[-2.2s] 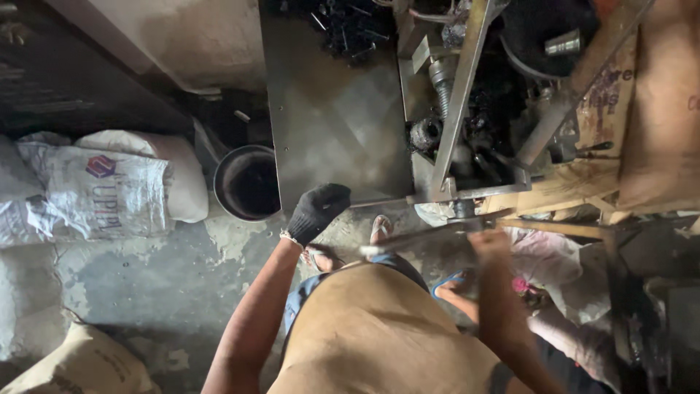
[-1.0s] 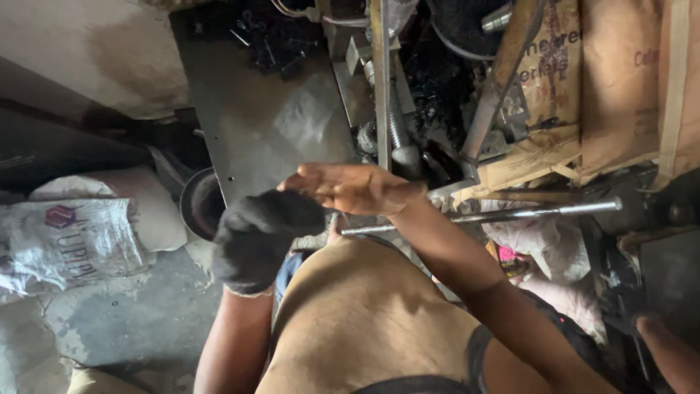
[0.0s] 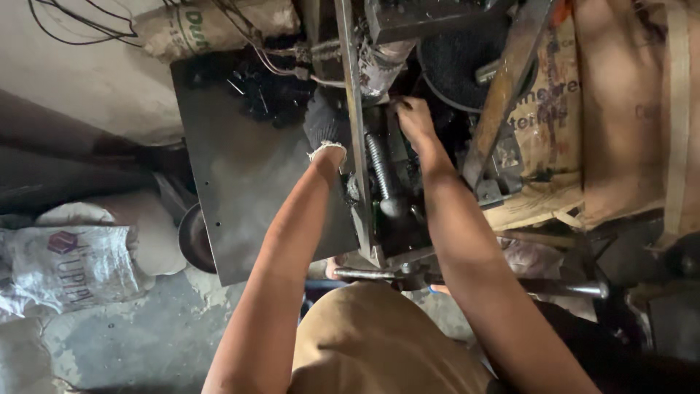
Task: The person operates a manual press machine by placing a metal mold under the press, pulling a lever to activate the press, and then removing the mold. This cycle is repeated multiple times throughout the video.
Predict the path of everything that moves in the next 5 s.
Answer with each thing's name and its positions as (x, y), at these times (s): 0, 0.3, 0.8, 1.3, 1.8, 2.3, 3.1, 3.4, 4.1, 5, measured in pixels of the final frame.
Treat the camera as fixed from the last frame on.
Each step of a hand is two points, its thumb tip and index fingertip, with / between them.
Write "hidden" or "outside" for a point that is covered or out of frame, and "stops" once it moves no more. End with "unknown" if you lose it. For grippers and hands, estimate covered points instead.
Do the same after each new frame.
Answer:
layered metal mold half with guide pins: (366, 103) (327, 121) (265, 210) (252, 229) (281, 224) (240, 241) (234, 246) (235, 243) (211, 224) (218, 220)
square metal mold half with six cavities: hidden (332, 110) (293, 203) (281, 237) (309, 224) (291, 217) (291, 217) (291, 217) (278, 223) (225, 269)
black molded plastic piece: hidden hidden hidden hidden hidden (278, 226) (282, 140) hidden hidden hidden
left hand: (347, 105)/(324, 89) (327, 123)/(311, 110) (285, 232)/(249, 201) (263, 227)/(260, 189) (301, 243)/(291, 190) (265, 262)/(225, 214) (261, 269)/(206, 225) (260, 266)/(210, 222) (233, 245)/(206, 189) (216, 269)/(229, 259)
right hand: (393, 102)/(390, 104) (409, 89)/(404, 90) (397, 222)/(399, 211) (390, 217)/(394, 216) (390, 212)/(394, 209) (313, 242)/(314, 237) (289, 142)/(299, 146) (277, 173)/(278, 158) (286, 246)/(263, 205) (236, 285)/(195, 264)

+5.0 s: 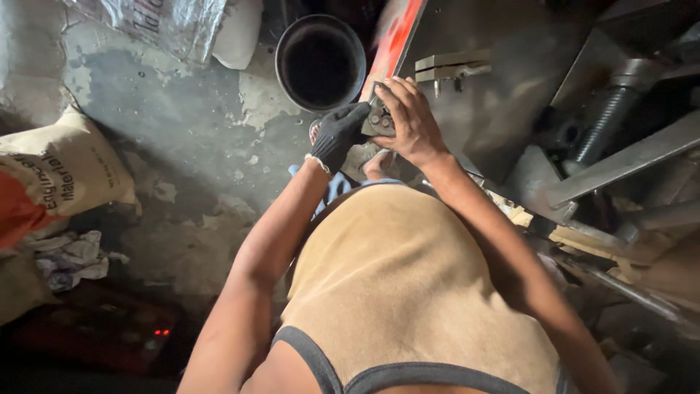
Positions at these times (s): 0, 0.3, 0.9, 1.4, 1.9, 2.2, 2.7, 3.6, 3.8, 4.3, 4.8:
layered metal mold half with guide pins: (452, 66) (452, 66) (452, 66) (452, 66) (452, 66) (452, 66) (452, 66) (504, 76) (572, 62) (607, 50) (614, 48)
square metal mold half with six cavities: (380, 116) (381, 112) (382, 116) (398, 123) (426, 129) (441, 133) (448, 98) (514, 90) (586, 75) (626, 38) (637, 37)
left hand: (361, 108)/(370, 107) (359, 98)/(363, 111) (287, 118)/(276, 100) (386, 116)/(381, 93) (415, 122)/(419, 103) (426, 118)/(428, 104) (452, 56)/(450, 54) (506, 105)/(500, 61) (573, 84)/(561, 52) (586, 64)/(593, 19) (605, 58)/(595, 48)
right hand: (374, 139)/(378, 89) (372, 138)/(381, 87) (411, 141)/(428, 110) (395, 155)/(411, 103) (407, 154)/(438, 111) (422, 159)/(455, 119) (417, 120)/(470, 74) (599, 202)/(617, 197) (590, 199)/(600, 198) (595, 199)/(599, 202) (598, 202)/(594, 217)

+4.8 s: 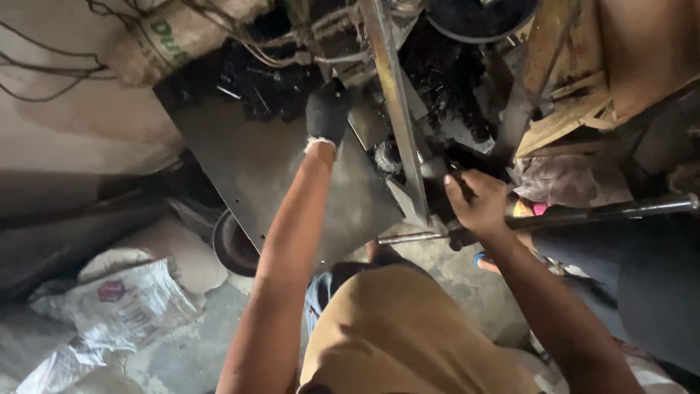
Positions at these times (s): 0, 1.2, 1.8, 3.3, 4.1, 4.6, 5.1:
long steel crank bar: (541, 221) (453, 235) (519, 199) (462, 222) (444, 223) (455, 227) (457, 225)
layered metal mold half with guide pins: (355, 74) (376, 70) stops
left hand: (355, 89)/(347, 87) (313, 258)/(306, 243) (384, 265)/(380, 241) (409, 262)/(398, 263) (393, 265)/(391, 262) (415, 264)/(402, 269) (413, 266)/(404, 267)
right hand: (447, 176)/(459, 184) (456, 232)/(463, 212) (641, 151)/(653, 146) (579, 140)/(563, 139) (533, 69)/(530, 62) stops

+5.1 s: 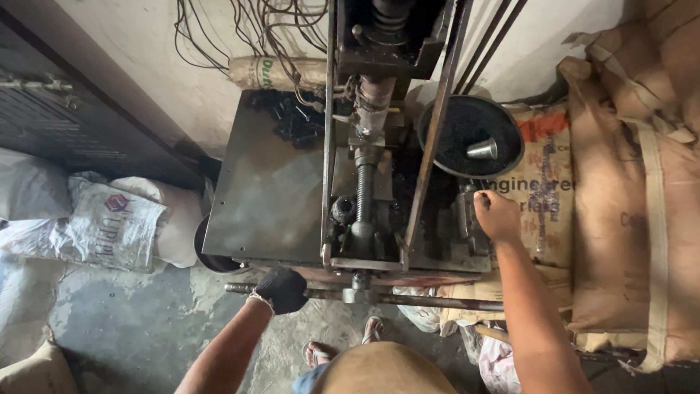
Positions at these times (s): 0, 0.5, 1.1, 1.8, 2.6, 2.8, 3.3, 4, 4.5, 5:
long steel crank bar: (364, 297) (366, 300) (365, 299) (366, 295) (372, 285) (372, 277) (375, 284) (382, 298) (388, 304) (398, 294)
small black switch lever: (482, 199) (482, 197) (483, 195) (489, 198) (500, 200) (502, 235) (513, 242) hidden hidden hidden
left hand: (302, 296)/(295, 295) (304, 298)/(295, 298) (306, 293)/(296, 293) (305, 299)/(296, 295) (313, 284)/(304, 283) (310, 282)/(303, 279) (311, 288)/(303, 285) (280, 279)/(274, 277) stops
right hand: (477, 194)/(479, 192) (476, 193)/(479, 191) (477, 191)/(480, 189) (486, 193)/(489, 200) (499, 187)/(498, 188) (494, 229)/(504, 230) (508, 235)/(509, 231) (452, 158)/(449, 153) (445, 109)/(449, 106) (571, 227)/(577, 219)

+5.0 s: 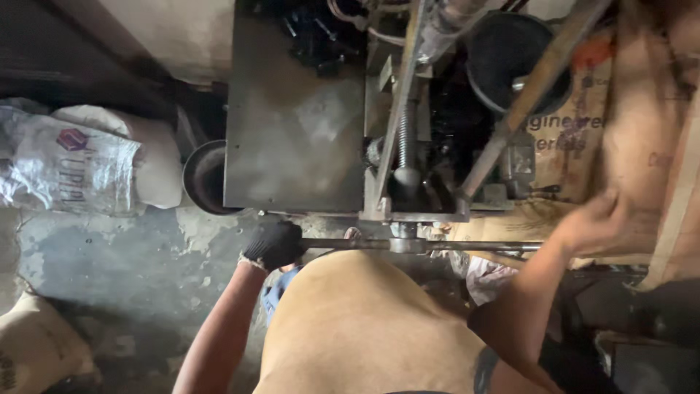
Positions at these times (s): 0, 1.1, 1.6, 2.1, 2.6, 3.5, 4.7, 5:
long steel crank bar: (407, 245) (377, 249) (419, 251) (444, 257) (449, 264) stops
layered metal mold half with guide pins: hidden hidden hidden hidden (411, 75) (282, 133) (300, 151) (248, 154)
square metal mold half with six cavities: hidden hidden hidden hidden hidden (303, 148) (316, 169) (293, 155)
left hand: (302, 247)/(295, 243) (289, 198)/(292, 189) (281, 203)/(287, 194) (296, 182)/(301, 175) (392, 61)/(372, 38) (291, 162)/(270, 120) (306, 172)/(314, 119) (260, 181)/(242, 120)
right hand: (607, 194)/(614, 185) (300, 241)/(298, 239) (524, 238)/(521, 238) (615, 239)/(619, 232) (431, 78)/(428, 83) (400, 172)/(407, 187) (406, 171)/(407, 166) (312, 173)/(310, 171)

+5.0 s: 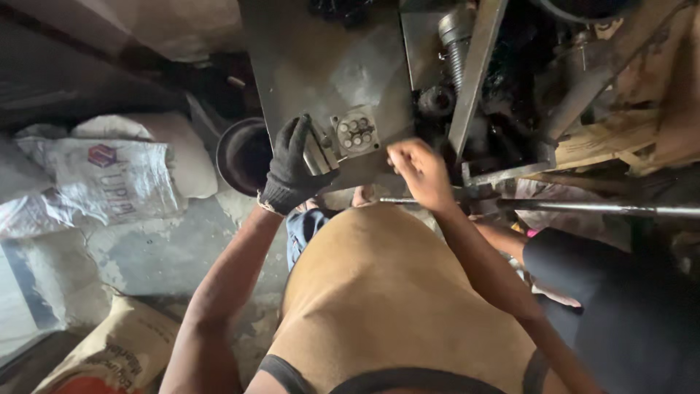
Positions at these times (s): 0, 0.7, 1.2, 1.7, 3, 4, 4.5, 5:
layered metal mold half with guide pins: (318, 150) (308, 150) (310, 151) (312, 154) (314, 143) (408, 32) (439, 8) (440, 7)
square metal mold half with six cavities: (355, 132) (355, 132) (355, 132) (355, 132) (352, 141) (420, 39) outside outside
black molded plastic piece: hidden (330, 145) (332, 145) (353, 19) hidden hidden hidden hidden
left hand: (335, 173)/(304, 114) (319, 179)/(296, 117) (321, 178)/(292, 120) (321, 181)/(288, 123) (319, 174)/(300, 119) (417, 54)/(391, 27) (419, 23)/(408, 2) (443, 22)/(429, 21)
right hand: (393, 155)/(389, 152) (341, 140)/(339, 139) (338, 145)/(336, 143) (378, 33)/(375, 20) (360, 173)/(335, 120) (498, 138)/(516, 119) (491, 134)/(502, 123) (492, 131)/(497, 126)

